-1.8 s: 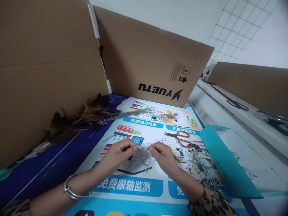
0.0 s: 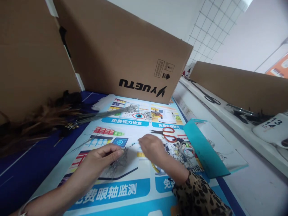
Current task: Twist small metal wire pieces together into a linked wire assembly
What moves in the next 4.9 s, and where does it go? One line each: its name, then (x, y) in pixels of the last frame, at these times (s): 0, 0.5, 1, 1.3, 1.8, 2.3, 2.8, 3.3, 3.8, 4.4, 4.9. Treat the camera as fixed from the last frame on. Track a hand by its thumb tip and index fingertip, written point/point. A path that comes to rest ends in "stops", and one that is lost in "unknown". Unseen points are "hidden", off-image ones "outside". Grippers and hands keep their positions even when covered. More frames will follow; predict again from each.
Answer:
tangled bunch of silver wire pieces: (121, 161) (119, 156) (121, 155) (120, 158) (123, 156) (122, 159) (123, 161) (123, 161) (123, 160) (125, 158) (126, 161)
left hand: (124, 151)/(122, 156) (119, 144)/(119, 148) (120, 147)/(122, 148) (121, 149)/(122, 149) (121, 150)/(122, 150) (122, 151)/(122, 153) (121, 155)/(124, 156) (122, 153)/(123, 159) (120, 152)/(120, 158) (121, 150)/(119, 158) (125, 150)/(123, 157)
right hand: (142, 144)/(139, 144) (152, 138)/(150, 139) (128, 150)/(125, 150) (127, 151)/(122, 151) (130, 149)/(125, 146) (128, 154)/(124, 146) (129, 154)/(125, 146) (130, 154)/(124, 148) (131, 153)/(125, 149) (137, 150)/(131, 145) (137, 148)/(129, 145)

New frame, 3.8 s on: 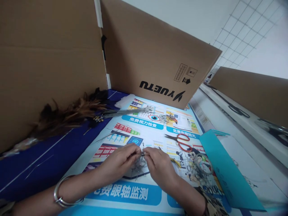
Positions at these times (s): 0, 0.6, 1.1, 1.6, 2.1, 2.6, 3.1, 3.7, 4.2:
tangled bunch of silver wire pieces: (140, 162) (143, 161) (144, 165) (140, 163) (138, 166) (144, 168) (141, 170) (139, 165) (141, 155)
left hand: (138, 154)/(138, 159) (140, 152)/(138, 160) (144, 153)/(141, 159) (140, 152)/(140, 158) (137, 152)/(140, 156) (140, 157)/(141, 163) (140, 157)/(141, 163) (138, 153)/(139, 160) (143, 160)/(146, 153)
right hand: (148, 157)/(142, 151) (154, 155)/(149, 149) (155, 153)/(148, 148) (149, 161)/(145, 157) (142, 159)/(137, 157) (148, 151)/(145, 155) (142, 159)/(142, 155) (143, 158)/(144, 161) (148, 157)/(143, 159)

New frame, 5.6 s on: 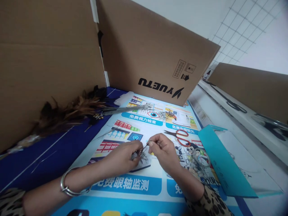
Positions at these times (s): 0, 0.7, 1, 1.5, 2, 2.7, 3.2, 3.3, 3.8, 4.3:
tangled bunch of silver wire pieces: (139, 157) (132, 148) (135, 150) (140, 153) (144, 141) stops
small metal wire link: (145, 147) (147, 143) (146, 143) (142, 152) (143, 149) (143, 149) (141, 150) (141, 151) (138, 146) (141, 149)
left hand: (138, 155)/(140, 156) (140, 148)/(140, 149) (139, 147)/(142, 145) (141, 153)/(141, 158) (143, 148)/(144, 146) (143, 147)/(144, 156) (141, 146)/(140, 158) (141, 147)/(139, 157) (140, 144)/(138, 153) (139, 153)/(135, 157)
right hand: (151, 142)/(150, 144) (159, 138)/(159, 140) (157, 140)/(158, 142) (144, 158)/(147, 153) (149, 156)/(143, 153) (146, 149)/(144, 149) (144, 153)/(141, 156) (144, 154)/(141, 157) (135, 170)/(132, 171) (145, 154)/(141, 151)

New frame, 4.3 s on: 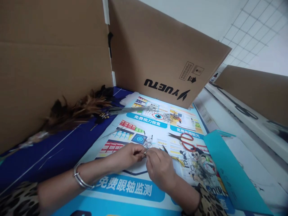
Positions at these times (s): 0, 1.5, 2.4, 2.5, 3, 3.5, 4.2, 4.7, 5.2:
left hand: (143, 157)/(139, 161) (143, 152)/(145, 157) (140, 153)/(145, 158) (140, 153)/(145, 157) (142, 151)/(147, 153) (143, 152)/(144, 156) (142, 153)/(143, 157) (142, 152)/(145, 153) (143, 154)/(142, 158)
right hand: (149, 158)/(146, 155) (149, 154)/(148, 155) (149, 153)/(151, 158) (149, 153)/(150, 158) (149, 152)/(149, 154) (151, 152)/(150, 155) (147, 157)/(145, 155) (147, 156)/(147, 157) (147, 157)/(147, 158)

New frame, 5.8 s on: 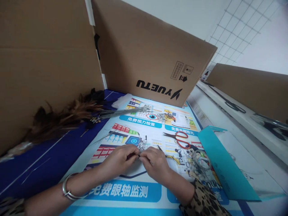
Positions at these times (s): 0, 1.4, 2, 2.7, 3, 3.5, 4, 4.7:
left hand: (136, 154)/(138, 157) (137, 158)/(138, 162) (136, 155)/(137, 158) (137, 156)/(137, 159) (138, 157)/(138, 160) (142, 155)/(139, 158) stops

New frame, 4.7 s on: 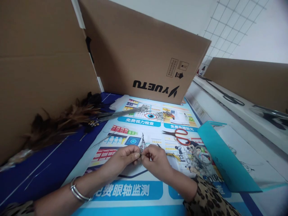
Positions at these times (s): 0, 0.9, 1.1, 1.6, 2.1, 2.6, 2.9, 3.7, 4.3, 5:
left hand: (142, 153)/(139, 158) (140, 151)/(138, 156) (139, 153)/(138, 157) (141, 156)/(141, 157) (138, 154)/(140, 159) (135, 149)/(139, 153) (138, 152)/(142, 152) (141, 153)/(145, 159) (139, 151)/(141, 154) (139, 154)/(139, 162)
right hand: (146, 157)/(143, 158) (142, 158)/(142, 157) (142, 157)/(142, 157) (143, 159)/(138, 155) (141, 162)/(138, 160) (140, 161)/(139, 162) (143, 156)/(141, 158) (144, 153)/(143, 156) (137, 163)/(137, 165) (141, 161)/(140, 162)

